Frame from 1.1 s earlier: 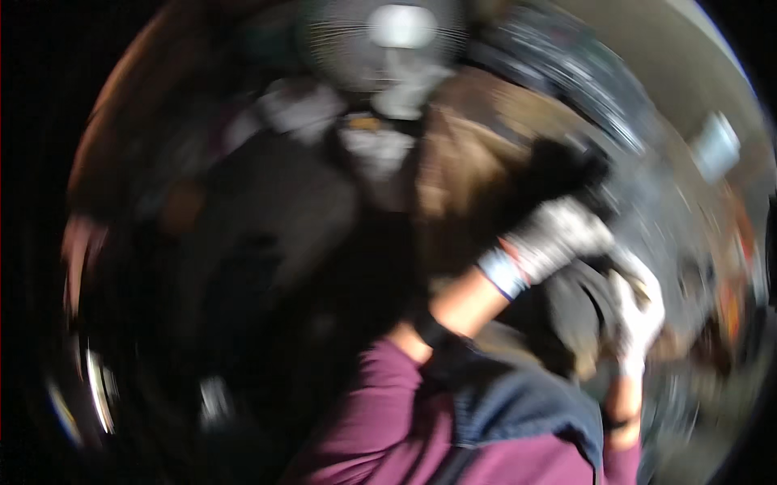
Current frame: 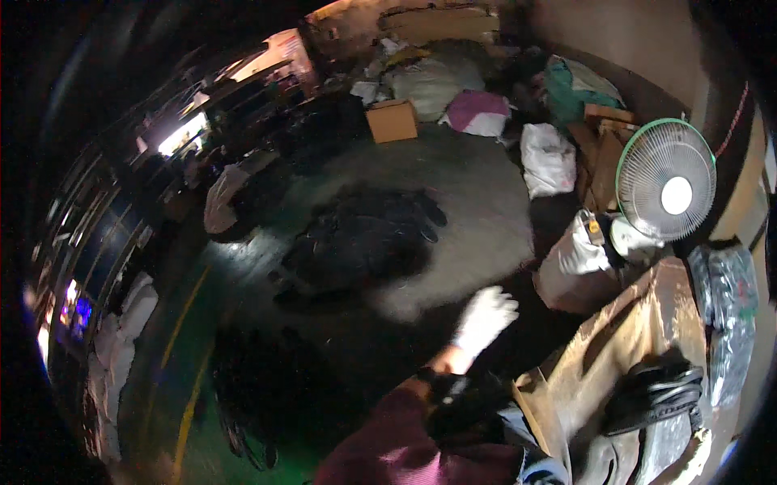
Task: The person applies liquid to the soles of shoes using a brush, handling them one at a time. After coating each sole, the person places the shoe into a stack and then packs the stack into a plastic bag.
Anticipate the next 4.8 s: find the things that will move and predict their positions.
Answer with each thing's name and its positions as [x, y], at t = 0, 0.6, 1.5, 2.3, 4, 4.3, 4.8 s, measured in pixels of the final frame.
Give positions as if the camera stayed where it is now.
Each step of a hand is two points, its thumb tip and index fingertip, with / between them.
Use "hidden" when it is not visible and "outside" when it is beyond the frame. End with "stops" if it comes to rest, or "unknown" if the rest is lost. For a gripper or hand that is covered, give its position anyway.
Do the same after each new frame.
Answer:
black rubber shoe sole: [656, 390] [661, 400] [700, 407] [666, 462] [660, 457] [656, 450] [656, 442]
small wooden-handled brush: hidden hidden hidden [688, 470] [686, 469] [670, 453] [661, 446]
left hand: [511, 315]/[512, 306] [658, 412]/[658, 412] [682, 391]/[684, 409] [672, 432]/[653, 472] [661, 431]/[649, 469] [654, 427]/[645, 461] [653, 414]/[653, 445]

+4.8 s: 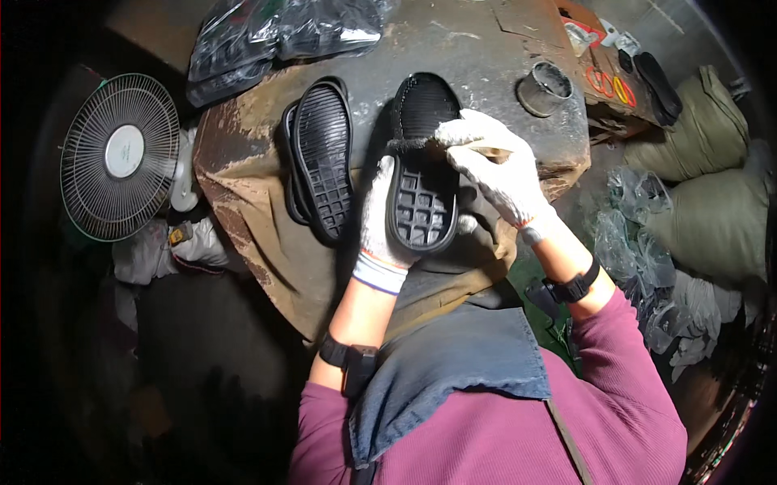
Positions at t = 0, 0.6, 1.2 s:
black rubber shoe sole: [425, 165] [369, 123] [408, 143]
small wooden-handled brush: [435, 147] [433, 213] [443, 125]
left hand: [377, 161]/[431, 148] [314, 148]/[380, 125] [394, 170]/[400, 148]
right hand: [451, 159]/[445, 144] [449, 215]/[438, 199] [444, 125]/[438, 113]

